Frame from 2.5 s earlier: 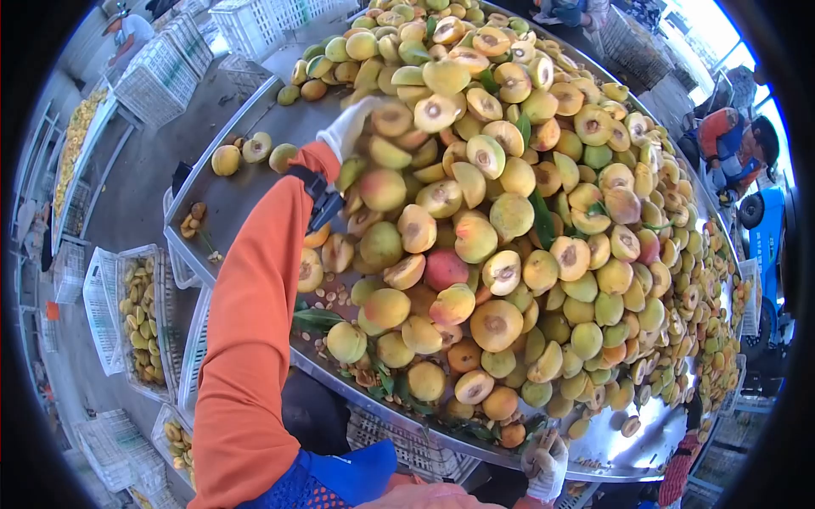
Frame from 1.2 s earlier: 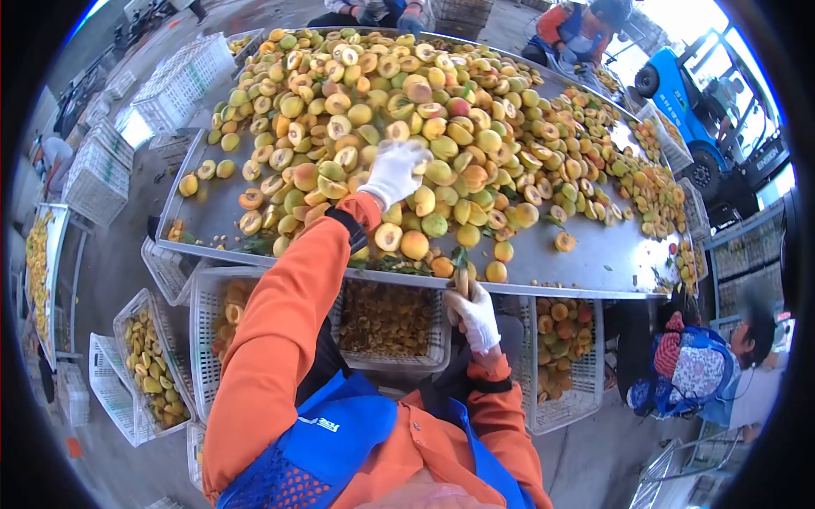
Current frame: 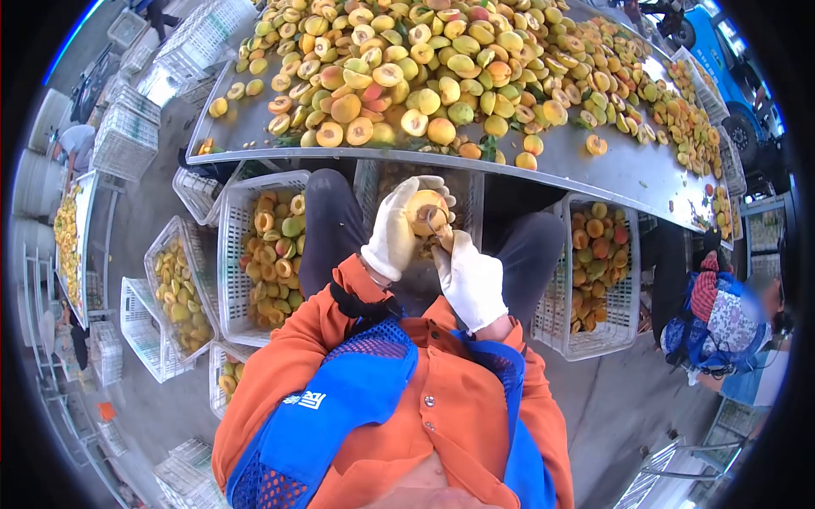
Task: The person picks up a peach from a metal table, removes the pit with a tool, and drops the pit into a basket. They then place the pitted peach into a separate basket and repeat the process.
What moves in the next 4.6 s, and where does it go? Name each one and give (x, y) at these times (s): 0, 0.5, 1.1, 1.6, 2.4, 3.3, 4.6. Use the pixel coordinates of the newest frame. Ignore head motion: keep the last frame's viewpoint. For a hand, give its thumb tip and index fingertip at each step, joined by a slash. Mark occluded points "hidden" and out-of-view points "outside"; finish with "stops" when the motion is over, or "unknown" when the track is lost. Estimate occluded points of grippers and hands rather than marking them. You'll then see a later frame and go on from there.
wooden-handled pitting tool: (442, 234) (425, 224) (398, 223) (385, 227) (374, 229) (372, 234) (363, 230)
yellow peach half: (427, 211) (413, 212) (384, 209) (377, 210) (374, 214) (369, 217) (373, 211)
left hand: (411, 180)/(439, 187) (394, 182)/(422, 189) (362, 179)/(394, 187) (359, 181)/(385, 194) (369, 185)/(384, 203) (357, 185)/(379, 204) (358, 179)/(380, 192)
right hand: (439, 251)/(451, 241) (415, 245)/(430, 243) (389, 247)/(396, 251) (377, 245)/(386, 248) (368, 243)/(371, 256) (365, 250)/(374, 259) (360, 247)/(363, 254)

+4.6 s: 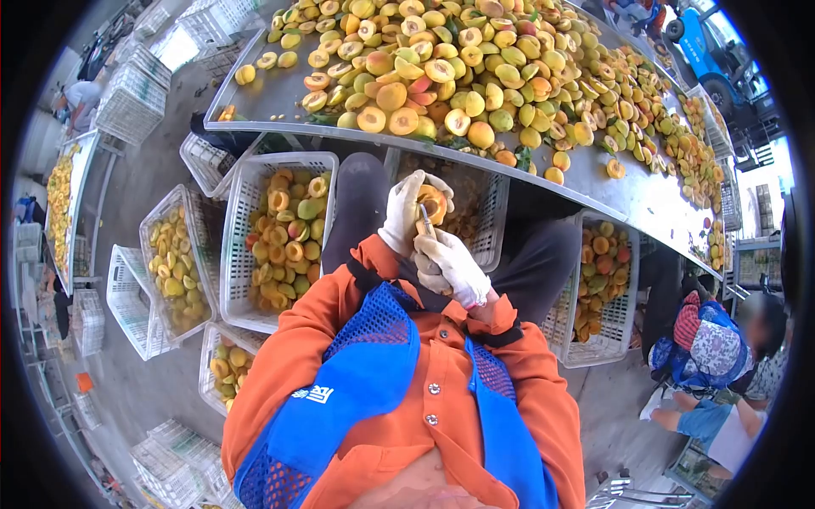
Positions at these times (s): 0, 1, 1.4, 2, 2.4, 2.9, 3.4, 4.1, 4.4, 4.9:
wooden-handled pitting tool: (424, 223) (469, 231) (458, 198) (446, 208) (439, 214) (438, 221) (441, 219) (451, 235) (466, 235) (459, 223)
yellow peach half: (372, 120) (373, 119) (382, 116) (446, 190) (443, 198) (442, 204) (444, 203) (436, 199) (329, 187) hidden
left hand: (421, 170)/(440, 186) (374, 118)/(366, 101) (388, 106)/(390, 103) (429, 160)/(450, 172) (429, 165)/(451, 180) (433, 171)/(448, 187) (435, 169)/(454, 188) (422, 169)/(443, 183) (334, 192)/(327, 188) (401, 120)/(388, 118)
right hand: (419, 239)/(420, 246) (464, 245)/(476, 231) (452, 217)/(463, 211) (441, 229)/(457, 228) (434, 234)/(446, 233) (430, 239)/(440, 236) (437, 237)/(436, 245) (444, 254)/(453, 221) (471, 251)/(475, 221) (456, 242)/(462, 241)

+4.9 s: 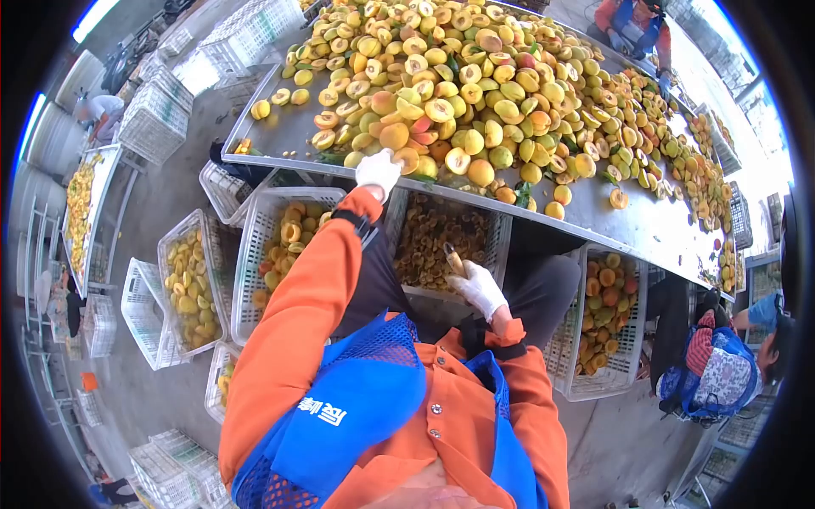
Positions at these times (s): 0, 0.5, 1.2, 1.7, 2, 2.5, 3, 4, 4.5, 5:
wooden-handled pitting tool: (455, 261) (463, 248) (450, 257) (441, 263) (436, 265) (431, 267) (430, 269) (461, 270) (466, 260) (471, 245)
yellow peach half: (405, 160) (428, 167) (447, 241) (436, 247) (439, 245) (435, 247) (437, 249) (414, 226) hidden hidden
left hand: (401, 161)/(390, 159) (432, 164)/(432, 156) (430, 215)/(450, 222) (431, 215)/(446, 226) (421, 219)/(439, 227) (419, 220)/(438, 230) (422, 221)/(441, 230) (415, 208)/(424, 211) (420, 179)/(413, 170) (467, 157)/(456, 148)
right hand: (451, 279)/(458, 277) (457, 266)/(468, 253) (441, 278)/(453, 273) (431, 284)/(432, 285) (424, 284)/(425, 290) (422, 288)/(426, 296) (423, 289)/(427, 291) (466, 290)/(473, 267) (462, 271)/(464, 267) (475, 265)/(483, 259)

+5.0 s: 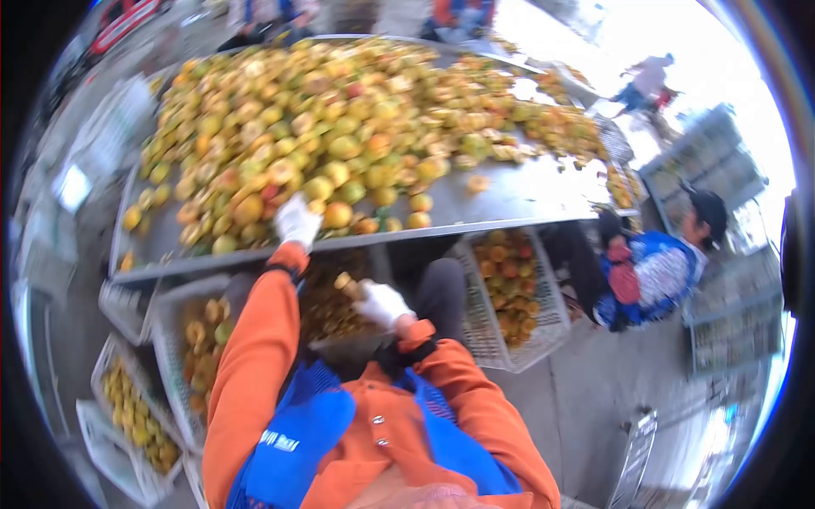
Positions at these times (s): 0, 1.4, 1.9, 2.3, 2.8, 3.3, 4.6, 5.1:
wooden-handled pitting tool: (349, 286) (339, 295) (316, 323) (312, 330) (307, 329) (311, 333) (348, 299) (309, 282)
pale yellow peach half: (313, 209) (299, 305) (299, 316) (302, 316) (303, 314) (312, 314) hidden hidden
yellow peach half: hidden hidden hidden hidden hidden hidden (251, 168) (267, 245)
left hand: (317, 206)/(305, 202) (280, 283)/(307, 281) (274, 295)/(300, 295) (280, 295)/(304, 299) (283, 293)/(308, 299) (297, 290)/(316, 299) (256, 171)/(244, 179) (261, 243)/(265, 231)
right hand: (360, 302)/(365, 294) (340, 311)/(348, 300) (321, 340)/(333, 334) (316, 349)/(328, 339) (309, 344)/(315, 352) (311, 352)/(316, 360) (350, 310)/(358, 302) (310, 303)/(322, 295)

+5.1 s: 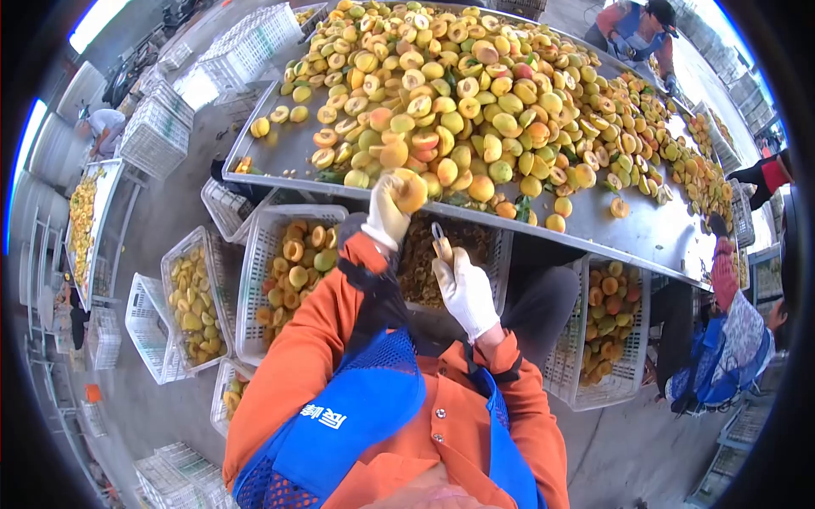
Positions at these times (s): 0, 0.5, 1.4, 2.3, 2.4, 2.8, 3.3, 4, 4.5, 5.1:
wooden-handled pitting tool: (442, 244) (436, 271) (429, 279) (426, 281) (427, 284) (425, 285) (425, 293) (431, 291) (427, 295) (428, 299)
yellow peach half: (407, 192) (429, 259) (425, 263) (423, 263) (422, 267) (424, 268) (425, 274) stops
left hand: (403, 188)/(409, 179) (414, 236)/(433, 236) (407, 233)/(428, 245) (410, 237)/(426, 247) (412, 242)/(426, 252) (406, 240)/(426, 251) (416, 246)/(426, 259) (414, 247)/(427, 258) (420, 250)/(430, 261) (425, 252)/(433, 271)
right hand: (436, 266)/(450, 262) (433, 286)/(449, 287) (425, 294)/(434, 295) (416, 298)/(423, 304) (420, 302)/(431, 304) (417, 301)/(422, 305) (415, 309)/(427, 308) (431, 310)/(443, 299) (420, 311)/(432, 307) (420, 314)/(431, 309)

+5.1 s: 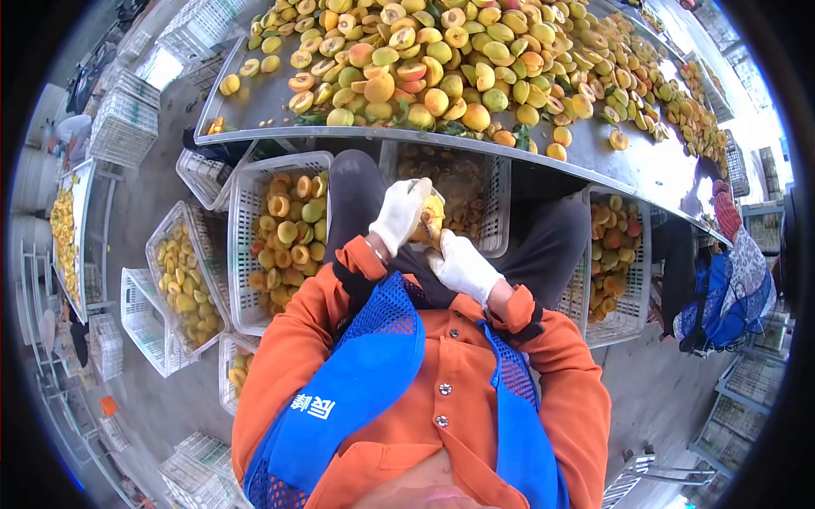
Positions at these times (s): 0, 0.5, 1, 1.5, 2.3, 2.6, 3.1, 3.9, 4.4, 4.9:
wooden-handled pitting tool: (434, 234) (433, 234) (435, 225) (444, 191) (435, 220) (430, 229) (426, 234) (426, 223) stops
yellow peach half: (432, 211) (431, 211) (426, 209) (423, 215) (421, 211) (419, 218) (413, 222) (419, 203) stops
left hand: (427, 181)/(437, 203) (420, 178)/(435, 196) (421, 185)/(436, 182) (415, 161)/(434, 160) (400, 183)/(426, 186) (403, 185)/(427, 195) (422, 185)/(431, 207) (401, 174)/(426, 178) (410, 173)/(429, 180) (418, 175)/(427, 182)
right hand: (427, 252)/(438, 245) (427, 252)/(436, 248) (429, 244)/(438, 238) (428, 216)/(433, 194) (441, 239)/(451, 227) (440, 252)/(447, 231) (433, 253)/(438, 245) (421, 250)/(421, 251) (421, 255)/(421, 251) (425, 247)/(434, 235)

